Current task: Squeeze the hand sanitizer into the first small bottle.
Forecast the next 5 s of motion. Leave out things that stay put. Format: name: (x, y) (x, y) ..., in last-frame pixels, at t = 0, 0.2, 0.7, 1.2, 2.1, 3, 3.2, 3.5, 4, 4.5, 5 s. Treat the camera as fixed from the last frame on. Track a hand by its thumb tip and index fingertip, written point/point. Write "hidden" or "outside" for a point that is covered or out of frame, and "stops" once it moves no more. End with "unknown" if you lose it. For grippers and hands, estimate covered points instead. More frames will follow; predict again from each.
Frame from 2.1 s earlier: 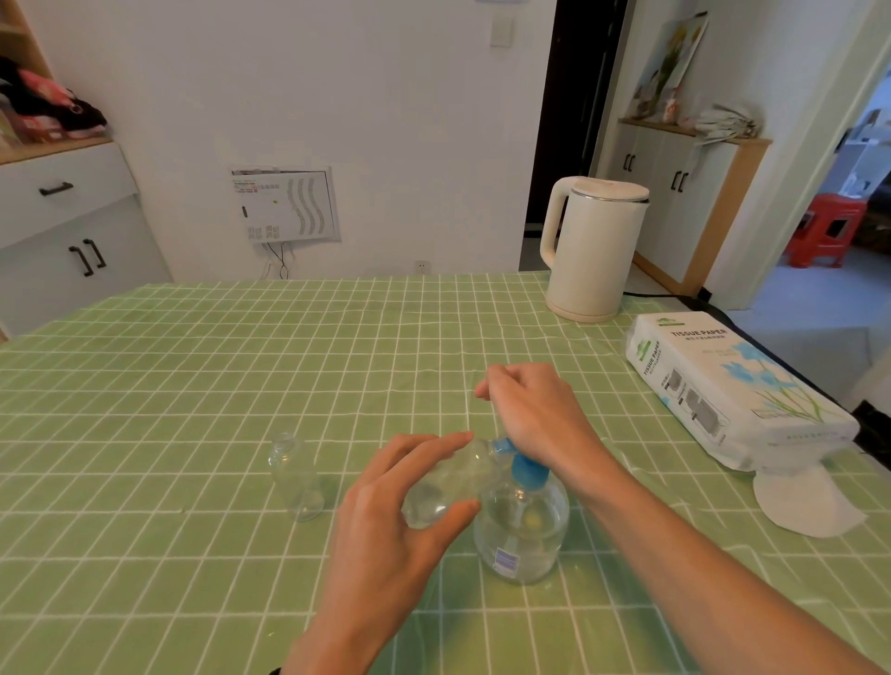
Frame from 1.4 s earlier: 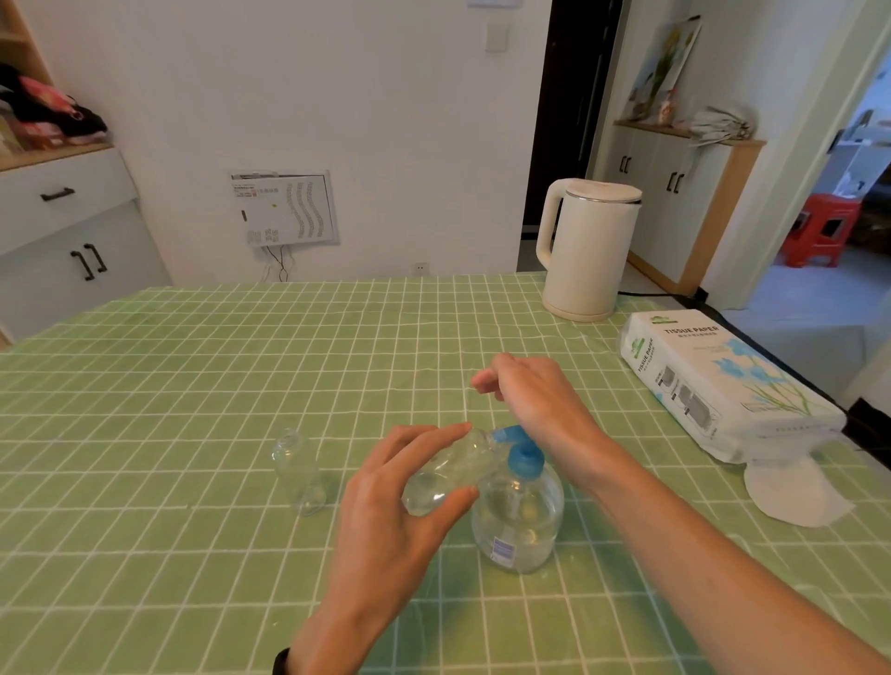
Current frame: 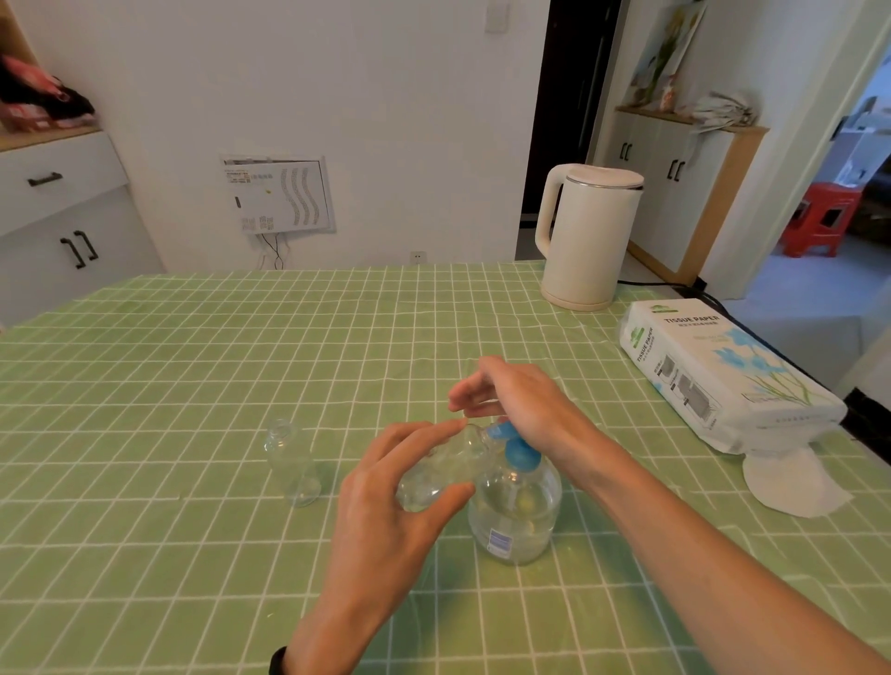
right hand: (483, 361)/(448, 400) (490, 342)/(447, 381) (485, 367)/(451, 400) (486, 352)/(452, 383) (481, 375)/(457, 389) (485, 374)/(460, 383) (491, 355)/(459, 365) (513, 368)/(469, 380) (487, 391)/(461, 411) (486, 394)/(462, 433) (482, 392)/(463, 416)

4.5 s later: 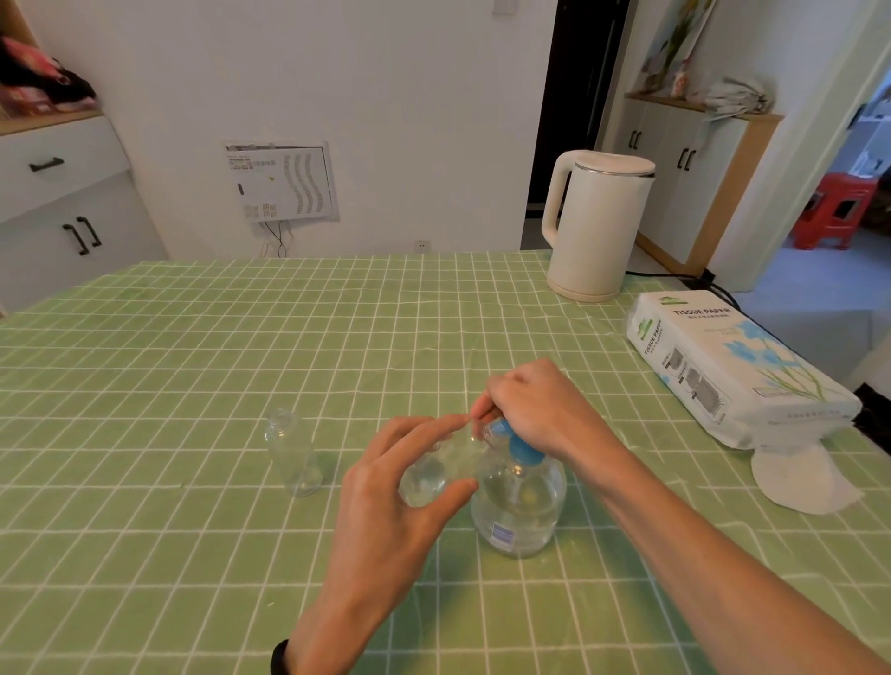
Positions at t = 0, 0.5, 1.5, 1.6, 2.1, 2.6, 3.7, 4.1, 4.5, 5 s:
right hand: (490, 385)/(466, 424) (486, 383)/(467, 407) (498, 388)/(468, 410) (493, 383)/(466, 409) (498, 394)/(465, 412) (494, 379)/(466, 400) stops

